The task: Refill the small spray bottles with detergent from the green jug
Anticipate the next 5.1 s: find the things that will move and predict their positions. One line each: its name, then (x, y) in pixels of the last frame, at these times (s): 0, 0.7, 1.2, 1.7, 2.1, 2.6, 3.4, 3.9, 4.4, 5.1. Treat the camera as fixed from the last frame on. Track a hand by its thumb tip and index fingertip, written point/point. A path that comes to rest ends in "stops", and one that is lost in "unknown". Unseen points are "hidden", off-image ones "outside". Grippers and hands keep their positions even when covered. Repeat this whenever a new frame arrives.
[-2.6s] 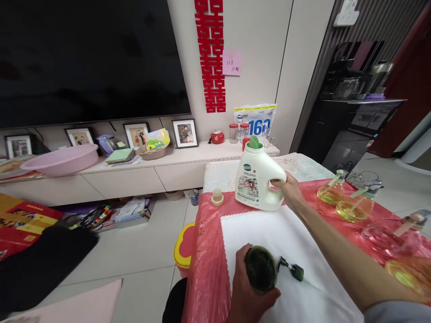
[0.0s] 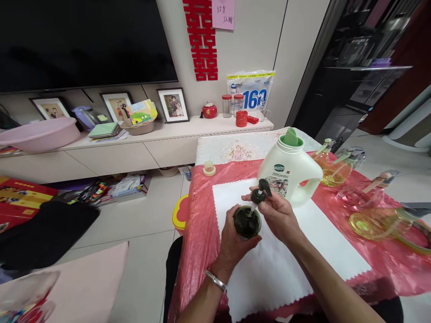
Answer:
black pump head with tube: (259, 194) (248, 209) (248, 210) (249, 209) (251, 203) (251, 208) (249, 208) (249, 206) (252, 208) (251, 210)
right hand: (258, 202)/(252, 190) (248, 219)/(243, 209) (248, 215)/(244, 211) (250, 213)/(246, 209) (249, 209)/(247, 204) (247, 214)/(244, 207) (249, 218)/(245, 207) (248, 218)/(246, 206) (248, 219)/(249, 192) (253, 218)/(252, 190)

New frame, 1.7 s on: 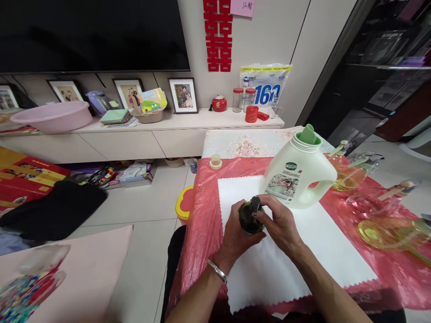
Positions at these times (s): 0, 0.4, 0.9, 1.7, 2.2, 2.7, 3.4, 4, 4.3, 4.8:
right hand: (257, 209)/(253, 205) (257, 205)/(255, 200) (253, 210)/(251, 203) (256, 214)/(253, 202) (255, 214)/(254, 202) (254, 215)/(257, 189) (260, 214)/(260, 187) (257, 214)/(256, 189) stops

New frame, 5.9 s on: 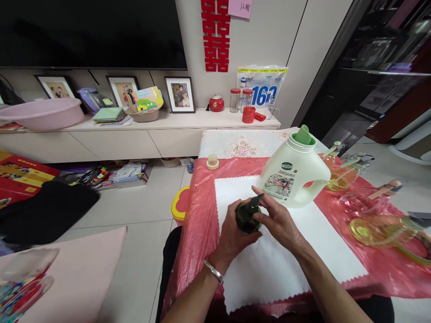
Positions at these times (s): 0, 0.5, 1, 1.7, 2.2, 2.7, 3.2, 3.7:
small dark green bottle: (247, 218) (247, 218) (243, 218) (300, 220) (342, 219) (339, 218) (345, 219) (345, 219)
black pump head with tube: (254, 204) (255, 205) (252, 205) (327, 207) (375, 208) stops
left hand: (258, 234)/(242, 202) (258, 233)/(242, 203) (255, 227)/(237, 202) (257, 229)/(246, 207) (255, 225)/(249, 211) (252, 222)/(248, 215) (248, 226)/(250, 221) (248, 224)/(255, 223)
right hand: (255, 214)/(252, 188) (253, 215)/(249, 190) (244, 217)/(248, 193) (309, 210)/(316, 191) (362, 207)/(369, 198) (365, 219)/(370, 209) (312, 233)/(308, 222) (271, 228)/(265, 220)

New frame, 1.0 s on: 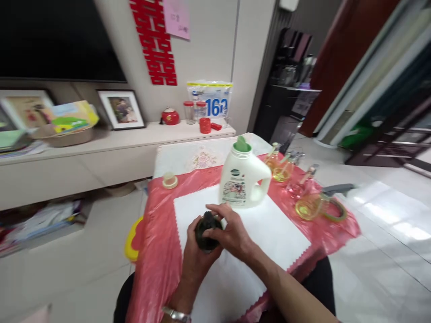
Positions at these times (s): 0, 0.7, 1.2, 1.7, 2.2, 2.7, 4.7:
small dark green bottle: (207, 234) (256, 220) (288, 206) stops
black pump head with tube: (209, 220) (269, 203) (304, 192) stops
left hand: (220, 239)/(200, 219) (222, 241)/(211, 220) (220, 237)/(214, 224) (217, 236)/(214, 228) (215, 240)/(217, 233) (214, 239)/(222, 235) unknown
right hand: (206, 234)/(206, 208) (260, 209)/(263, 189) (297, 194)/(302, 184) (302, 202)/(304, 192) (268, 227)/(265, 218) (236, 235)/(231, 228) (249, 252)/(251, 223)

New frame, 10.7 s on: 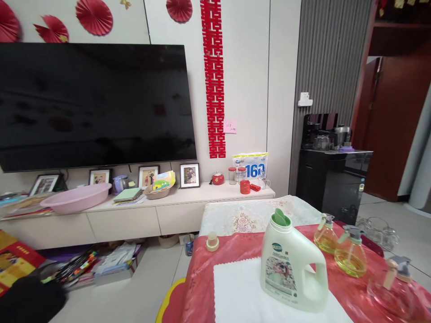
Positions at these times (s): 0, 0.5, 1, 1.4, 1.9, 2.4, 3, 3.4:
small dark green bottle: hidden hidden outside (324, 229) (308, 218) (304, 216) (303, 213) (303, 212)
black pump head with tube: hidden hidden (234, 300) (236, 309) stops

